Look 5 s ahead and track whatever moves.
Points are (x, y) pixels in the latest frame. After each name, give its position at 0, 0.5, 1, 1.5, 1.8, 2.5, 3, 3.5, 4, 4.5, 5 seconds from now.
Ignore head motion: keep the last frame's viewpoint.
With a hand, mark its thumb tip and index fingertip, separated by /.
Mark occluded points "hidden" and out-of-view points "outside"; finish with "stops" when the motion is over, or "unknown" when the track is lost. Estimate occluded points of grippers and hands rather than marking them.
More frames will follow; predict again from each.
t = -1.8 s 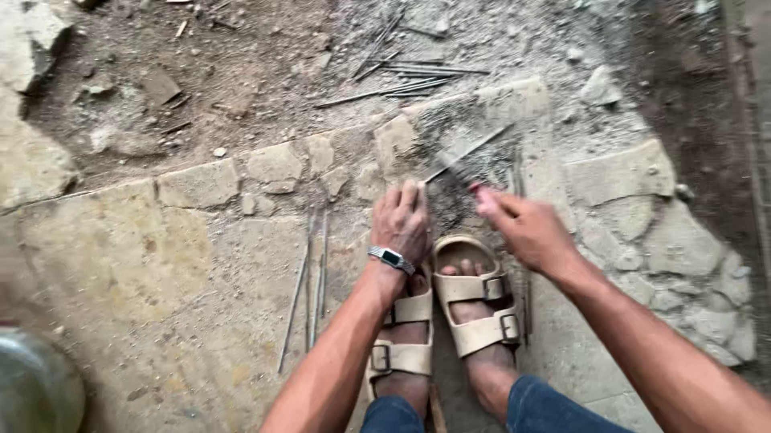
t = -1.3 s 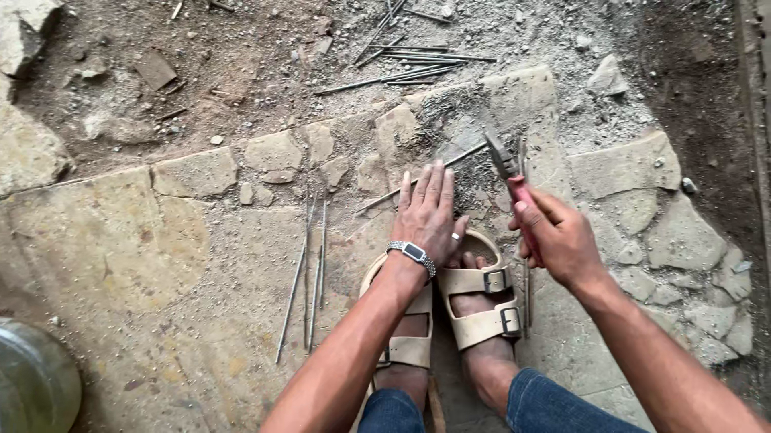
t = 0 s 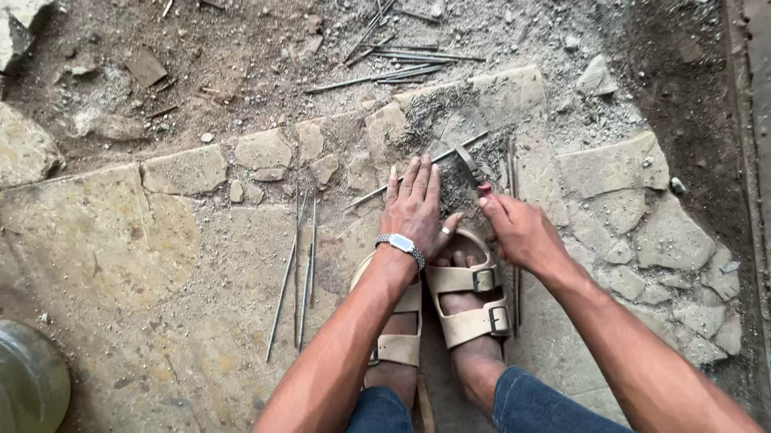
red-handled pliers: (483, 188) (514, 179) (486, 177) (506, 186) (496, 179) (484, 184) (507, 176) (495, 176) (494, 166) (511, 160) (496, 167)
right hand: (492, 202)/(496, 230) (500, 184)/(496, 190) (486, 189)/(488, 220) (497, 198)/(498, 214) (493, 194)/(495, 208) (491, 204)/(496, 226) (502, 190)/(500, 199) (496, 189)/(494, 210) (498, 186)/(493, 200) (500, 168)/(494, 193) (500, 180)/(496, 209)

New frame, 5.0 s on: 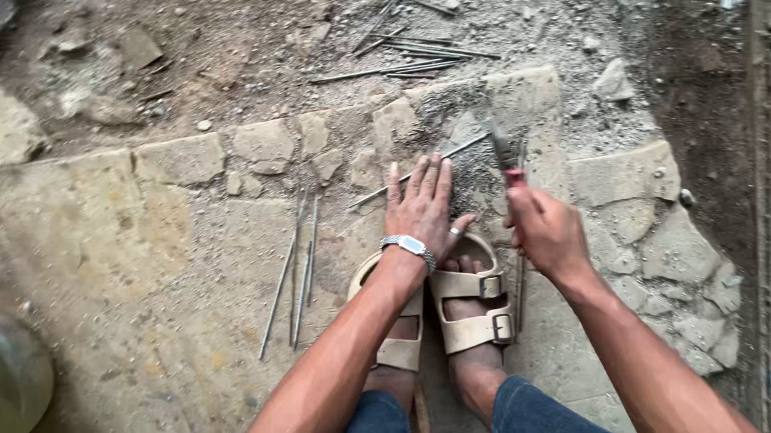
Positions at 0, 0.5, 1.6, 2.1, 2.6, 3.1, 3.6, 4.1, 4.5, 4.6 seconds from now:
red-handled pliers: (514, 176) (505, 179) (509, 181) (531, 171) (504, 183) (500, 187) (502, 186) (497, 188) (511, 183) (504, 191)
thin metal rod: (422, 168) (422, 169) (428, 167) (431, 167) (427, 167) (428, 166) (438, 166) (434, 166) (426, 168) (434, 165)
right hand: (519, 190)/(512, 218) (513, 196)/(515, 221) (514, 199)/(510, 226) (526, 182)/(515, 212) (511, 197)/(510, 225) (507, 203)/(506, 237) (502, 198)/(498, 212) (503, 202)/(502, 200) (512, 198)/(507, 197) (509, 205)/(505, 205)

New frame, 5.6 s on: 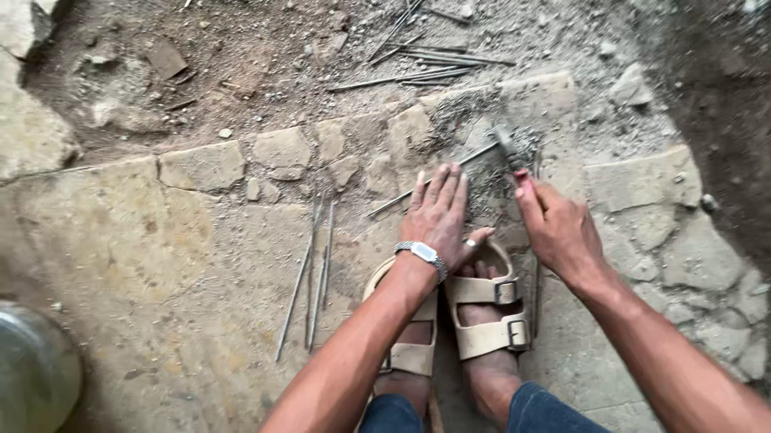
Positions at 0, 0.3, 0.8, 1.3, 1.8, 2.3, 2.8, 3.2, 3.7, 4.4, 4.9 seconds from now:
red-handled pliers: (522, 176) (507, 189) (527, 179) (526, 178) (552, 189) (585, 202) (546, 211) (554, 205) (445, 195) (566, 202) (555, 186)
thin metal rod: (440, 176) (442, 175) (448, 174) (447, 177) (439, 178) (389, 113) (328, 31) stops
thin metal rod: (536, 243) (536, 243) (536, 243) (536, 243) (536, 243) (536, 243) (536, 243) (553, 245) (512, 212) (451, 162) (435, 180)
left hand: (486, 233)/(455, 173) (487, 233)/(455, 172) (489, 241)/(454, 179) (496, 240)/(461, 180) (428, 194)/(422, 184) (404, 156)/(402, 154) (413, 141)/(403, 117) (416, 166)/(408, 147) (261, 166)/(256, 155) (473, 206)/(453, 157) (460, 222)/(443, 174)
right hand: (517, 186)/(515, 189) (512, 199)/(505, 211) (523, 196)/(519, 210) (523, 191)/(522, 197) (555, 207)/(545, 209) (569, 235)/(578, 220) (541, 240)/(555, 225) (550, 238)/(558, 217) (454, 206)/(478, 186) (553, 233)/(551, 225) (550, 214)/(544, 209)

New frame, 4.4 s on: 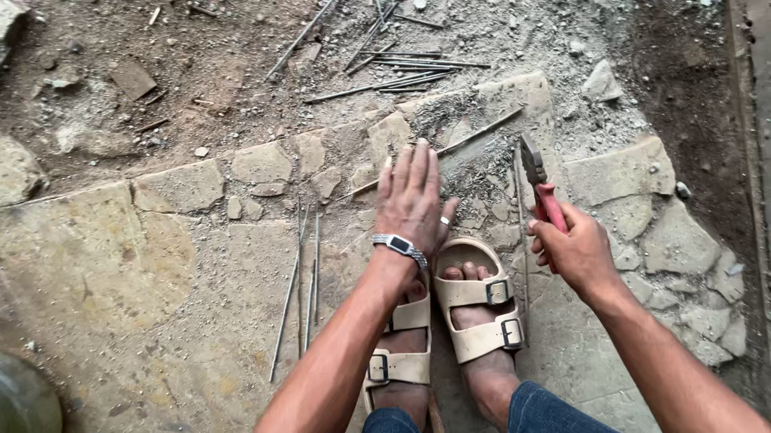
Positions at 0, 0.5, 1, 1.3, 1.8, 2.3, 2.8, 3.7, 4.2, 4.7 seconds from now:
red-handled pliers: (545, 191) (532, 176) (535, 163) (529, 164) (534, 173) (521, 172) (501, 174) (493, 185) (529, 180) (501, 177)
thin metal rod: (428, 156) (415, 174) (410, 173) (409, 173) (401, 171) (410, 174) (407, 170) (403, 170) (411, 172) (409, 174)
left hand: (454, 200)/(430, 152) (442, 217)/(422, 170) (467, 216)/(426, 161) (467, 215)/(427, 160) (466, 213)/(429, 161) (464, 215)/(427, 161) (467, 211)/(431, 155) (467, 211)/(432, 154) (459, 214)/(429, 156) (461, 215)/(434, 154)
right hand: (534, 223)/(532, 215) (529, 203)/(523, 199) (527, 181)/(530, 181) (520, 182)/(527, 177) (507, 202)/(512, 183) (507, 206)/(516, 205) (505, 219)/(510, 231) (498, 229)/(503, 239) (502, 204)/(505, 204) (495, 221)/(497, 227)

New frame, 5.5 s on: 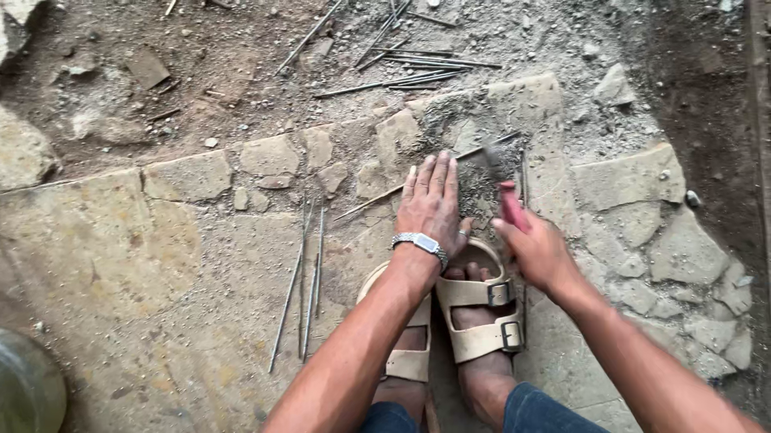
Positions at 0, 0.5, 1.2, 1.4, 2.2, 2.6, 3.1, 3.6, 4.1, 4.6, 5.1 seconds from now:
red-handled pliers: (507, 188) (533, 191) (520, 194) (526, 177) (487, 190) (515, 185) (490, 188) (532, 187) (506, 189) (562, 161) (548, 184)
thin metal rod: (425, 176) (430, 174) (428, 175) (436, 172) (426, 174) (432, 175) (429, 173) (439, 172) (430, 177) (456, 159) (459, 157)
left hand: (472, 222)/(452, 157) (470, 221)/(449, 156) (472, 218)/(450, 153) (472, 215)/(450, 152) (461, 213)/(448, 156) (465, 209)/(447, 157) (473, 214)/(454, 157) (469, 215)/(453, 159) (446, 224)/(421, 176) (485, 214)/(450, 156) (483, 217)/(449, 157)
right hand: (500, 226)/(508, 236) (513, 220)/(515, 232) (509, 222)/(520, 222) (511, 212)/(517, 227) (493, 224)/(504, 246) (506, 214)/(511, 235) (496, 220)/(507, 245) (515, 208)/(509, 217) (503, 213)/(505, 239) (548, 198)/(532, 198) (538, 205)/(522, 212)

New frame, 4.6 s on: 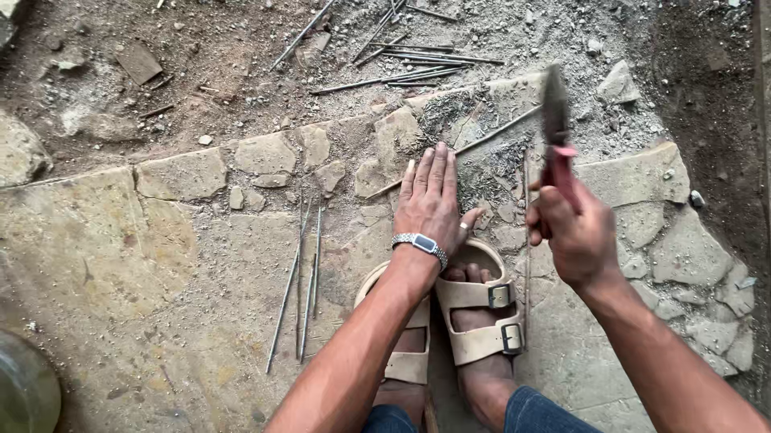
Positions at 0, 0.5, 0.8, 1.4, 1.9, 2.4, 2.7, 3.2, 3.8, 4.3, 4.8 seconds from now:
red-handled pliers: (561, 154) (547, 178) (545, 180) (516, 174) (542, 168) (584, 155) (537, 159) (581, 153) (564, 162) (527, 170) (498, 179)
thin metal rod: (454, 153) (457, 150) (457, 154) (463, 148) (444, 165) (439, 166) (438, 162) (442, 164) (447, 162) (445, 166) (439, 163)
left hand: (482, 208)/(448, 150) (480, 211)/(447, 151) (475, 212)/(447, 152) (470, 210)/(448, 150) (451, 217)/(431, 167) (452, 214)/(429, 166) (448, 211)/(429, 164) (445, 213)/(428, 168) (446, 214)/(431, 165) (448, 212)/(428, 165) (461, 214)/(430, 166)
right hand: (548, 191)/(531, 192) (537, 199)/(520, 206) (535, 200)/(514, 207) (510, 201)/(511, 219) (543, 200)/(526, 221) (581, 196)/(551, 191) (541, 180)/(534, 212) (584, 173)/(548, 183) (558, 182)/(537, 197) (529, 191)/(517, 214) (512, 204)/(511, 236)

